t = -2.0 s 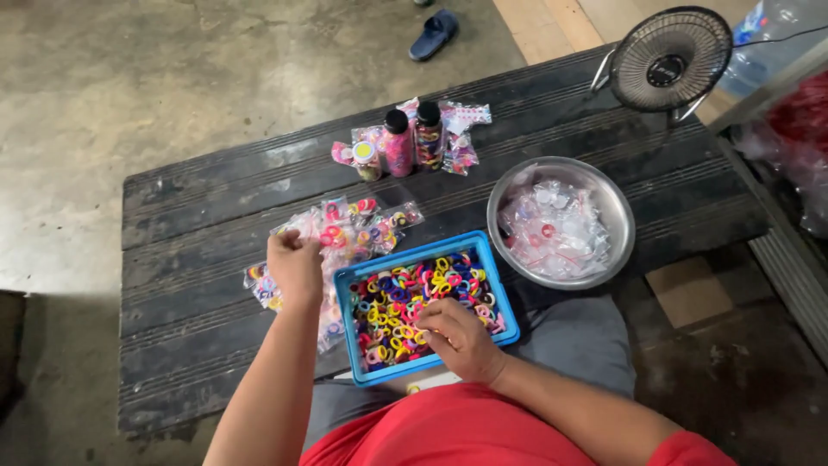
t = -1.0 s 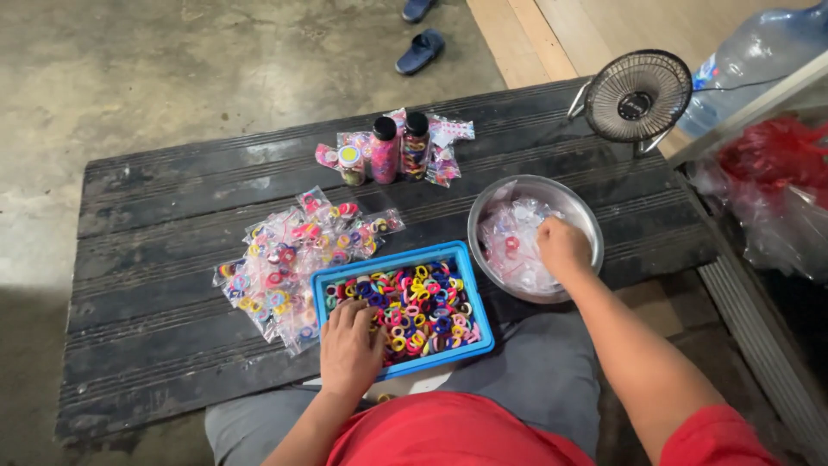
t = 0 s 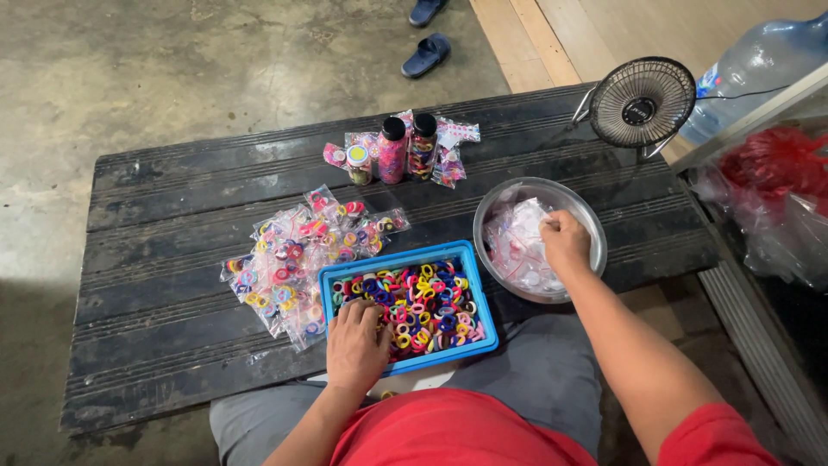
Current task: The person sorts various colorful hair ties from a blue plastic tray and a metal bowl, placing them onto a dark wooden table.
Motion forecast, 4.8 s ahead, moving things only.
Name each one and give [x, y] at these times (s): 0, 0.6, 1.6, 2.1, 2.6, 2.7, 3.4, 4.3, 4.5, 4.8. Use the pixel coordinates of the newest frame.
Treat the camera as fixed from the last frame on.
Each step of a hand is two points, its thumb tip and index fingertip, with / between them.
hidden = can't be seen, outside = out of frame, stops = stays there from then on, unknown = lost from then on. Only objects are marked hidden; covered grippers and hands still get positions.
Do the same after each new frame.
small clear plastic bag: [529, 224] [538, 236] [401, 314] [396, 316] [396, 320] [396, 320] [398, 319] [401, 321] [390, 319] [387, 314]
left hand: [389, 326]/[382, 310] [389, 327]/[382, 309] [422, 318]/[373, 281] [420, 313]/[389, 284] [404, 328]/[392, 311] [401, 327]/[392, 309] [399, 335]/[399, 312] [399, 337]/[399, 313] [400, 320]/[385, 294] [404, 321]/[385, 308]
right hand: [544, 226]/[544, 221] [543, 229]/[548, 235] [411, 329]/[413, 314] [406, 318]/[398, 318] [410, 321]/[401, 313] [403, 338]/[393, 327] [387, 350]/[398, 338] [388, 353]/[400, 338] [413, 322]/[402, 317] [426, 304]/[424, 290]

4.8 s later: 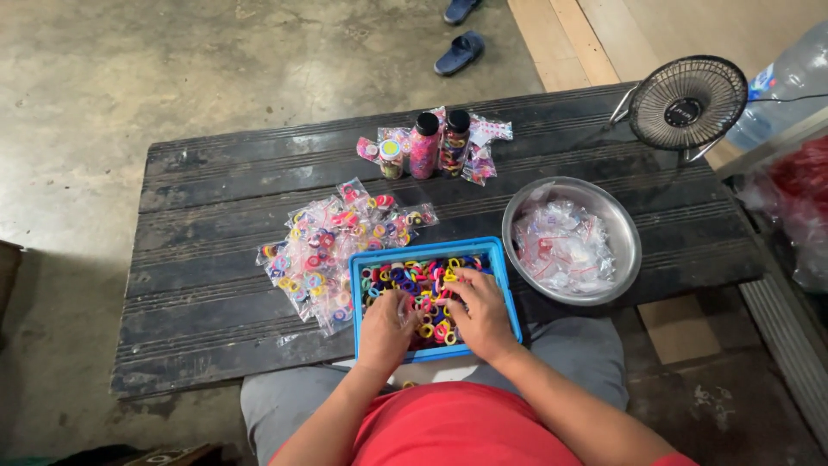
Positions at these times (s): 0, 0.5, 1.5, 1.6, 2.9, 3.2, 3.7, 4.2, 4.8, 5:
small clear plastic bag: [408, 307] [406, 309] [407, 311] [408, 312] [412, 312] [412, 312] [414, 315] stops
yellow hair tie: hidden hidden hidden hidden [451, 294] [447, 299] [435, 305] [427, 317] hidden hidden
left hand: [424, 314]/[406, 301] [430, 317]/[404, 308] [430, 316]/[405, 314] stops
right hand: [447, 299]/[446, 285] [443, 309]/[440, 291] [448, 304]/[447, 287] [450, 301]/[449, 284] [451, 299]/[453, 296] [447, 302]/[447, 303] [435, 308]/[434, 305] [425, 318]/[427, 312] [426, 318]/[420, 318] [434, 310]/[426, 309]

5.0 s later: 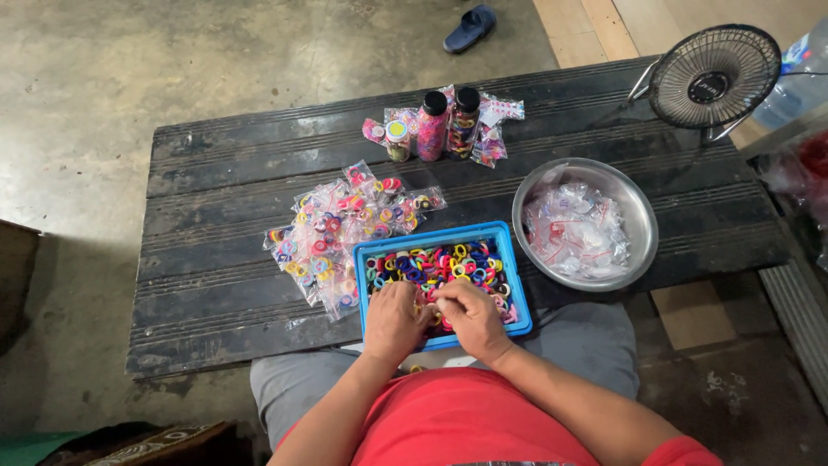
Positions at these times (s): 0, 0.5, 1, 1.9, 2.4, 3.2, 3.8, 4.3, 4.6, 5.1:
small clear plastic bag: [422, 304] [399, 300] [399, 298] [412, 302] [415, 304] [415, 305] [398, 297] [398, 305] [403, 306] [395, 300]
left hand: [432, 309]/[414, 301] [420, 295]/[403, 284] [414, 293]/[402, 284] [435, 304]/[409, 298] [427, 299]/[410, 300] [421, 301]/[410, 296] [400, 273]/[395, 272] [387, 279]/[390, 277] [409, 290]/[407, 286] [408, 289]/[400, 281]
right hand: [440, 296]/[432, 295] [459, 285]/[460, 268] [458, 289]/[465, 283] [457, 282]/[459, 288] [426, 299]/[432, 300] [422, 297]/[420, 293] [439, 317]/[441, 308] [438, 314]/[435, 304] [433, 320]/[429, 307] [458, 284]/[454, 277]

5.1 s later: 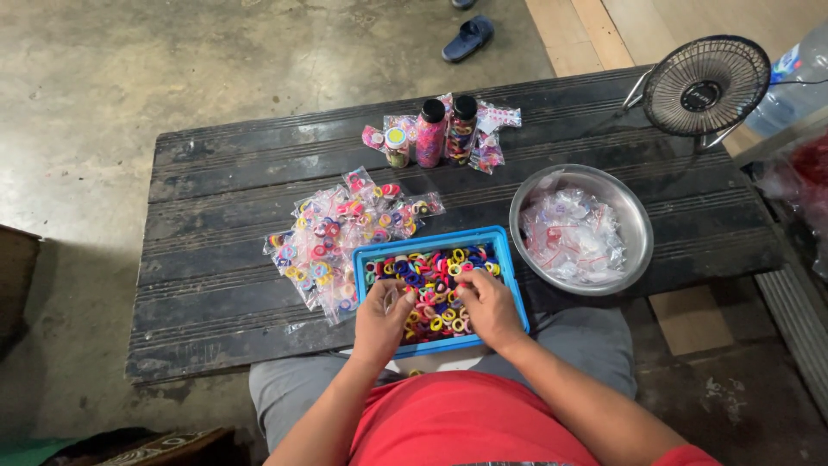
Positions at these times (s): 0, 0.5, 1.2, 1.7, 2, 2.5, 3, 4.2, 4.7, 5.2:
left hand: [409, 294]/[402, 286] [420, 298]/[405, 287] [425, 300]/[404, 291] stops
right hand: [459, 289]/[455, 281] [465, 283]/[458, 278] [460, 290]/[455, 276] [445, 314]/[445, 305] [447, 309]/[442, 302] [460, 290]/[451, 280] [447, 316]/[440, 309] [457, 303]/[443, 293] [452, 302]/[446, 306] [442, 323]/[438, 321]

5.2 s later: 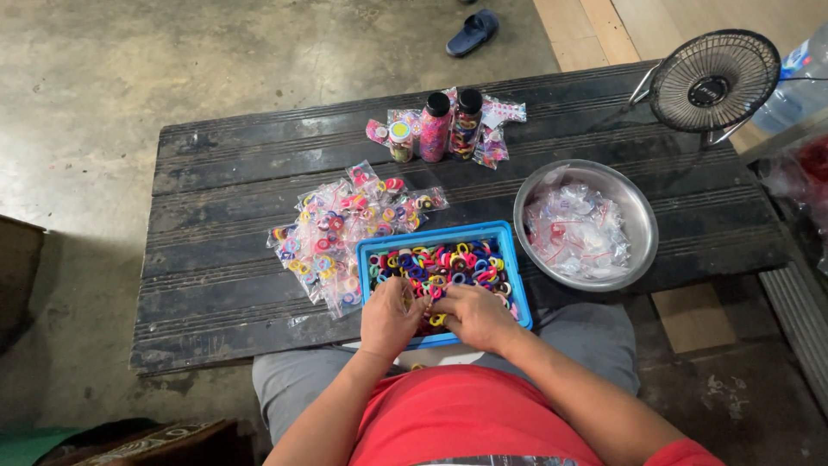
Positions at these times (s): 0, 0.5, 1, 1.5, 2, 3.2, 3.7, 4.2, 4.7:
yellow hair tie: hidden hidden hidden hidden hidden [445, 292] [428, 300] hidden hidden
right hand: [444, 318]/[440, 317] [443, 321]/[435, 316] [442, 321]/[443, 319] [450, 299]/[444, 293] [444, 317]/[439, 312] [453, 296]/[444, 293] [432, 302]/[434, 295] [467, 260]/[466, 255] [451, 298]/[446, 284]

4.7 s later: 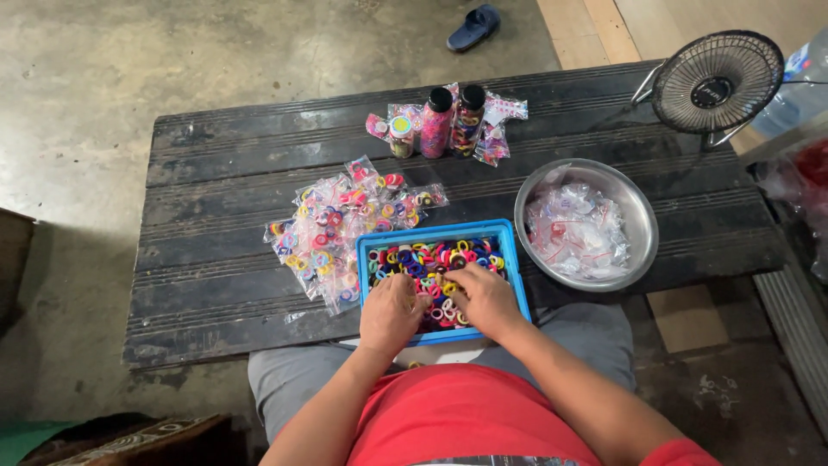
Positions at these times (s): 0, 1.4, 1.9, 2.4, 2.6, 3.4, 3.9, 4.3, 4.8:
small clear plastic bag: [415, 298] [421, 303] [424, 300] [425, 293] [427, 290] [426, 282] [426, 283] [427, 290] [419, 291]
yellow hair tie: [441, 277] [432, 298] hidden hidden hidden hidden hidden hidden hidden
left hand: [432, 303]/[409, 294] [425, 301]/[413, 297] [426, 306]/[414, 298] [421, 308]/[421, 291] [426, 308]/[420, 273] [419, 298]/[409, 268] [425, 299]/[413, 264] [435, 307]/[423, 273] [424, 303]/[416, 271]
right hand: [452, 293]/[447, 279] [435, 299]/[438, 292] [422, 306]/[423, 309] [416, 314]/[419, 309] [430, 294]/[432, 298] [444, 284]/[441, 282] [439, 292]/[435, 286] [429, 304]/[418, 293] [443, 286]/[436, 279]

